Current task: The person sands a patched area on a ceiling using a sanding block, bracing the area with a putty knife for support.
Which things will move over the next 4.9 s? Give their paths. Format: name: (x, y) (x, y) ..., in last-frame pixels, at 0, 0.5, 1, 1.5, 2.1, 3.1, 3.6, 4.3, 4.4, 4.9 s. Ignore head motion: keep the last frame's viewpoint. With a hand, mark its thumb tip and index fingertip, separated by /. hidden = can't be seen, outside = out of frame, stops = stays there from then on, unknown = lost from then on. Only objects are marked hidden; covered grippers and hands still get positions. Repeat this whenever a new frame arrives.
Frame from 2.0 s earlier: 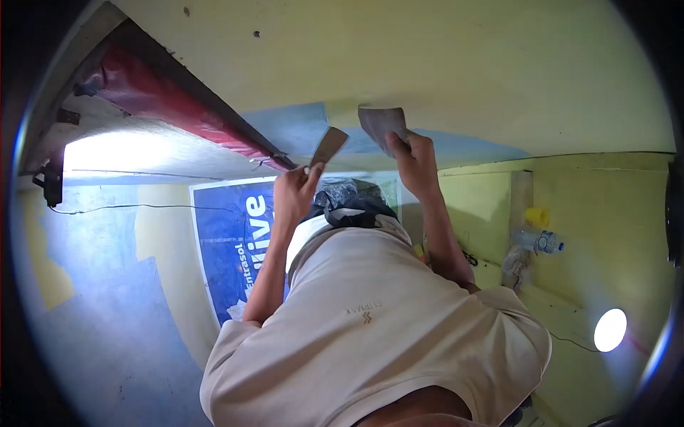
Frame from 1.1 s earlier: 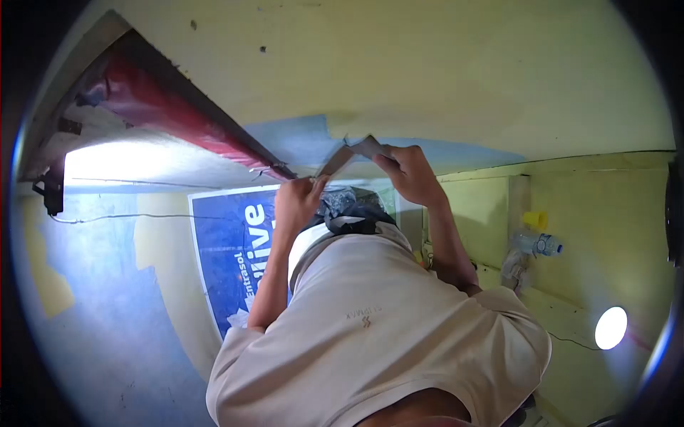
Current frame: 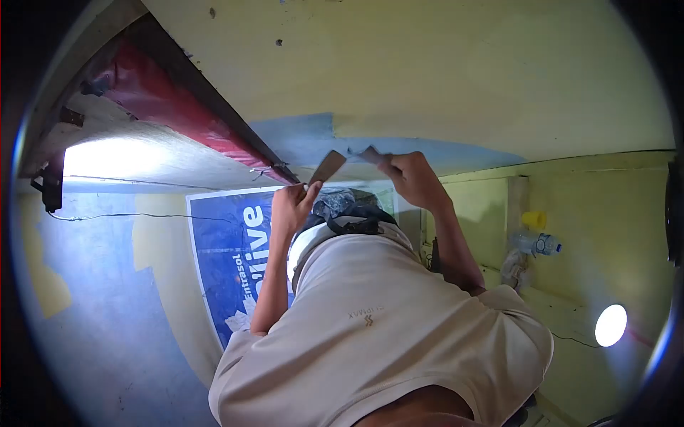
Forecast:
narrow putty knife with yellow handle: (326, 170) (304, 164) (341, 158) (351, 165) (344, 151) stops
wide dark scraper blade: (372, 157) (365, 182) (355, 194) (339, 190) (301, 198) (304, 191) (297, 182) stops
left hand: (320, 183)/(308, 199) (309, 179)/(318, 199) (339, 178)/(341, 196) (331, 182)/(334, 195) (314, 207)/(297, 205) (308, 202)/(304, 192) (301, 188)/(299, 181) stops
right hand: (384, 171)/(384, 167) (368, 179)/(374, 182) (367, 169)/(375, 164) (349, 178)/(344, 180) (341, 160)/(342, 165) (336, 158)/(338, 162) stops

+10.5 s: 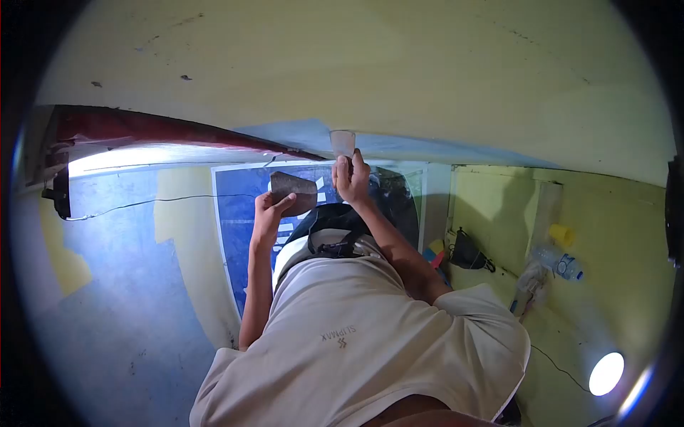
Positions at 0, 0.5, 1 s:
wide dark scraper blade: (293, 193) (292, 195) (279, 195)
left hand: (293, 196)/(293, 190) (292, 197)/(292, 192) (279, 198)/(280, 192)
right hand: (339, 157)/(343, 161) (335, 154)/(332, 171) (337, 154)/(333, 172)

